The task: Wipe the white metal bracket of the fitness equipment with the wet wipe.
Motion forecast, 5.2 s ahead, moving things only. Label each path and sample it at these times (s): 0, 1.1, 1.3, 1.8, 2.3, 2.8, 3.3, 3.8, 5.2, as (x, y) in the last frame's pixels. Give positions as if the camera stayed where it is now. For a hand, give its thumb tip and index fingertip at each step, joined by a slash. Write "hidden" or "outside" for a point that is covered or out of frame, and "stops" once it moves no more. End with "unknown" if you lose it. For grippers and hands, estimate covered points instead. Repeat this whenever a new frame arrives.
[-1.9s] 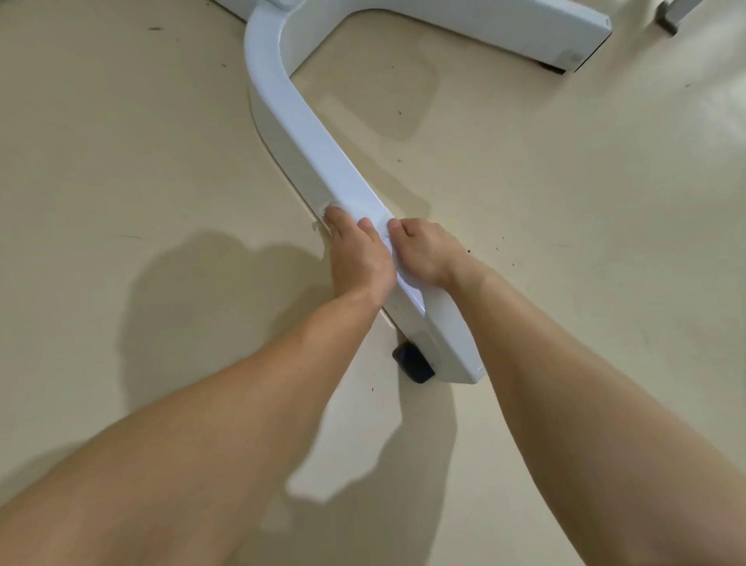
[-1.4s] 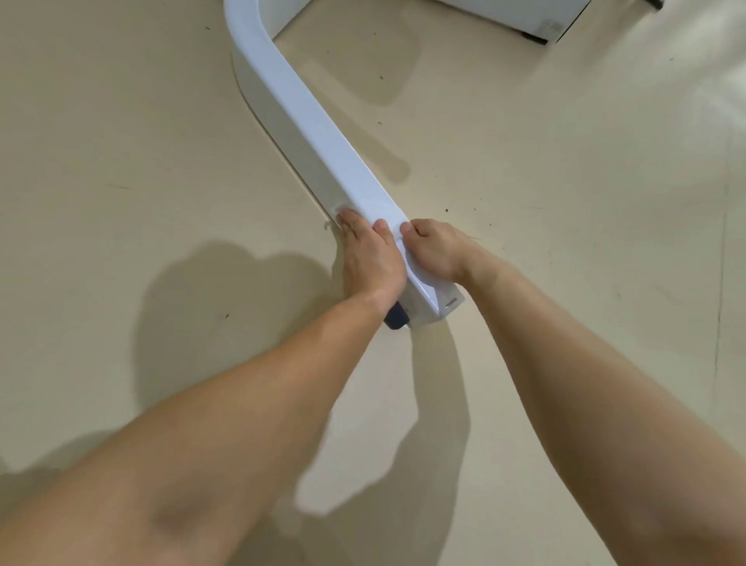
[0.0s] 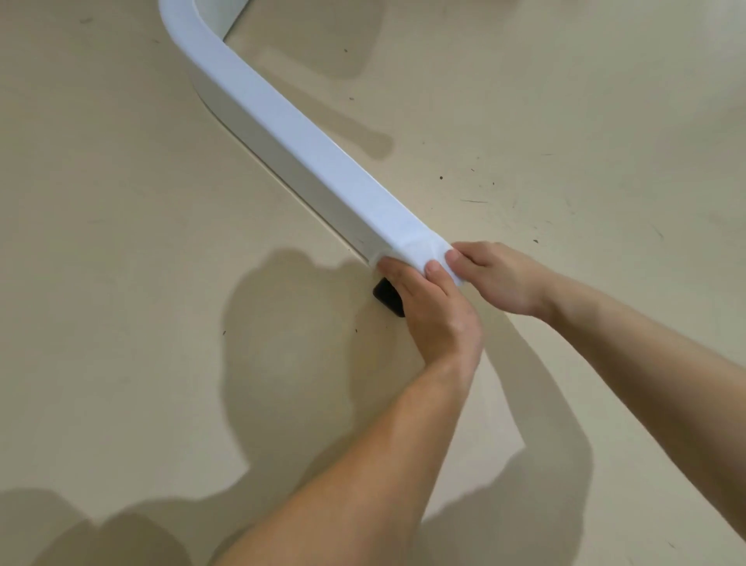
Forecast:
white wet wipe: (422, 254) (429, 258) (393, 179) (298, 70) hidden hidden hidden hidden hidden
left hand: (424, 261)/(385, 253) (409, 256)/(409, 261) (381, 170)/(381, 180) (137, 31)/(159, 68) unknown
right hand: (448, 251)/(452, 281) (459, 245)/(448, 239) (401, 179)/(387, 134) (302, 37)/(272, 36) unknown

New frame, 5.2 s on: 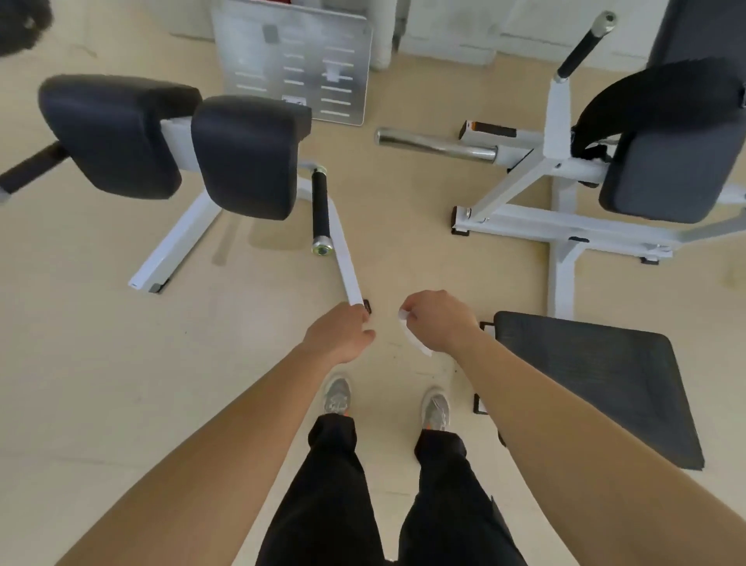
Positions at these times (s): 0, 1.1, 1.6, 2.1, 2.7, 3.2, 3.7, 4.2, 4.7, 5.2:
white wet wipe: (411, 333) (356, 307) (360, 311) (357, 305) (350, 279) (357, 301) (347, 268) (339, 242) (333, 219) (340, 245)
left hand: (371, 327)/(365, 314) (340, 303)/(345, 305) (340, 306)/(335, 300) (351, 304)/(354, 297) (344, 278)/(349, 273) (351, 299)/(355, 292) (341, 266)/(347, 264) (333, 241)/(340, 243) (328, 216)/(333, 219) (335, 242)/(340, 244)
right hand: (416, 311)/(402, 313) (360, 302)/(367, 300) (366, 304)/(375, 292) (361, 303)/(354, 294) (353, 276)/(347, 272) (359, 298)/(355, 289) (349, 263)/(344, 264) (341, 237)/(338, 240) (332, 212)/(332, 215) (343, 240)/(341, 246)

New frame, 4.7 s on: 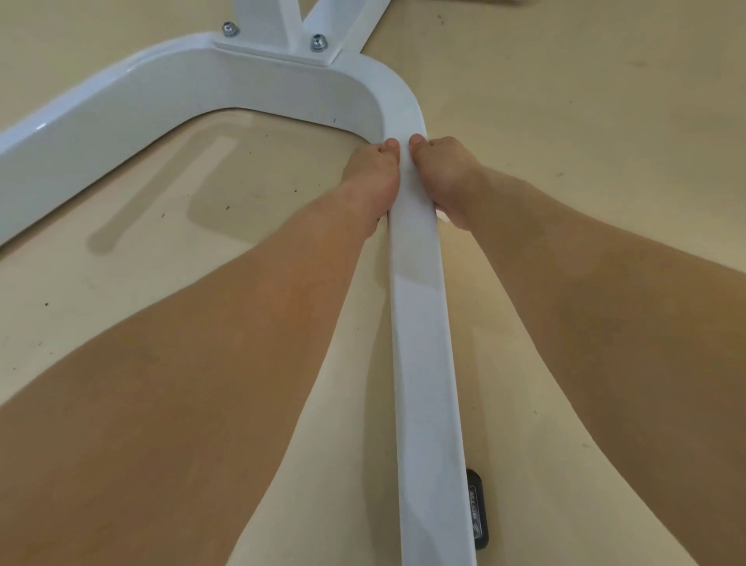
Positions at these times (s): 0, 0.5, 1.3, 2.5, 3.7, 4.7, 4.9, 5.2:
white wet wipe: (406, 163) (412, 239) outside hidden (412, 155) (380, 99) (361, 79) (345, 73)
left hand: (392, 143)/(406, 162) (397, 221)/(414, 237) outside unknown
right hand: (409, 137)/(408, 161) (426, 221)/(413, 247) outside unknown

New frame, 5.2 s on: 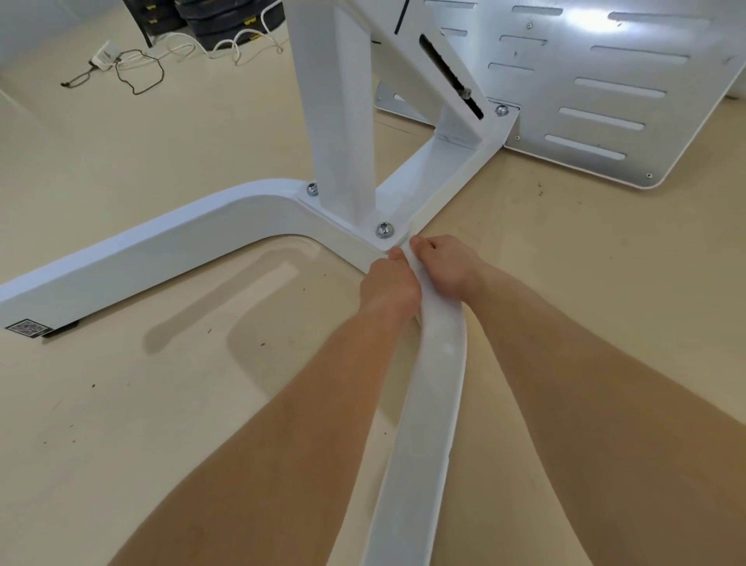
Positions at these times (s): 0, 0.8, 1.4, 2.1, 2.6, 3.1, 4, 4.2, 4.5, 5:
white wet wipe: (408, 254) (433, 398) (421, 271) (444, 526) hidden hidden hidden hidden hidden hidden
left hand: (393, 253)/(391, 270) (422, 378)/(426, 414) (407, 257)/(404, 288) (405, 492)/(359, 526) unknown
right hand: (414, 236)/(410, 266) (447, 385)/(444, 389) (432, 258)/(431, 276) (485, 501)/(468, 460) unknown

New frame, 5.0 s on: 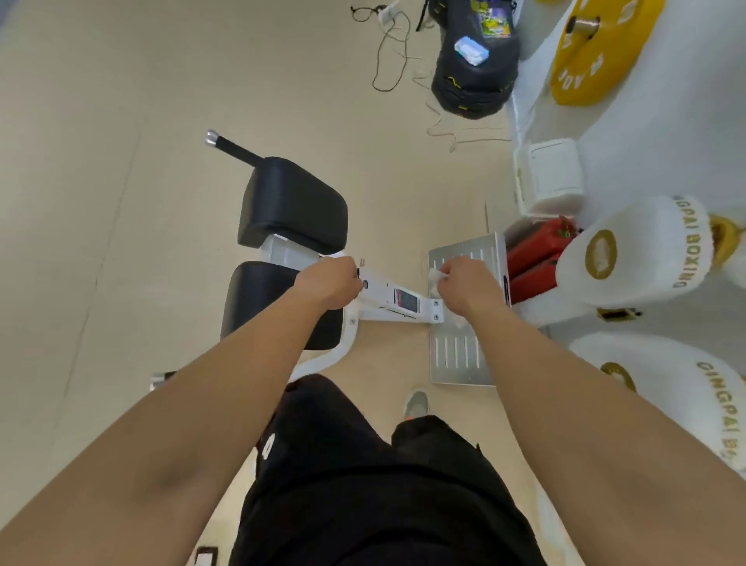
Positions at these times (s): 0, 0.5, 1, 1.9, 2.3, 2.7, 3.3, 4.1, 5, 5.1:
white wet wipe: (439, 286) (481, 290) (455, 319) (419, 346) (402, 340) (395, 332) (386, 332) (369, 323) (364, 318) (363, 319)
left hand: (359, 283)/(356, 293) (403, 305)/(395, 305) (401, 337)/(397, 333) (395, 358)/(392, 355) (387, 351)/(382, 346) (384, 332)/(379, 332) (381, 324)/(381, 325) (358, 314)/(358, 314) (355, 314)/(355, 313) (353, 315)/(352, 313)
right hand: (456, 284)/(439, 281) (497, 285)/(486, 290) (462, 312)/(452, 316) (423, 343)/(416, 347) (404, 336)/(398, 335) (395, 330)/(391, 326) (386, 327)/(382, 326) (378, 333)/(372, 327) (376, 323)/(371, 322) (375, 323)/(370, 323)

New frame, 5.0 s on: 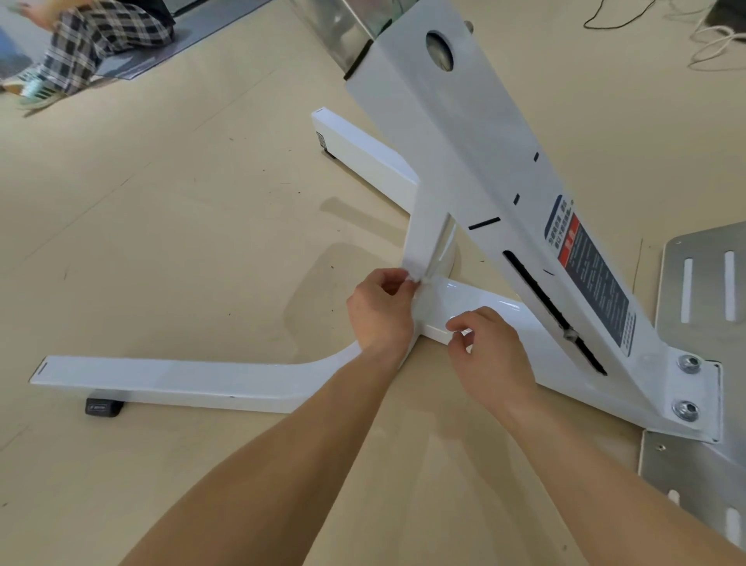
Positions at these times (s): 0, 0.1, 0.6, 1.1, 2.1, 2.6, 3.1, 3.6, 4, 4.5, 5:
white wet wipe: (429, 306) (426, 311) (423, 308) (424, 300) (382, 138) (417, 134) (365, 55) (340, 54) (357, 70) outside outside
left hand: (405, 280)/(405, 277) (400, 287)/(401, 281) (407, 279)/(407, 277) (410, 262)/(409, 262) (363, 142)/(361, 140) (401, 139)/(398, 128) (346, 54)/(342, 58) (310, 78)/(311, 32) (333, 49)/(326, 50) outside outside
right hand: (459, 337)/(447, 329) (455, 338)/(443, 332) (446, 342)/(435, 337) (445, 344)/(433, 336) (448, 300)/(430, 291) (448, 111)/(438, 96) (394, 50)/(391, 51) outside (354, 31)/(354, 23) outside outside

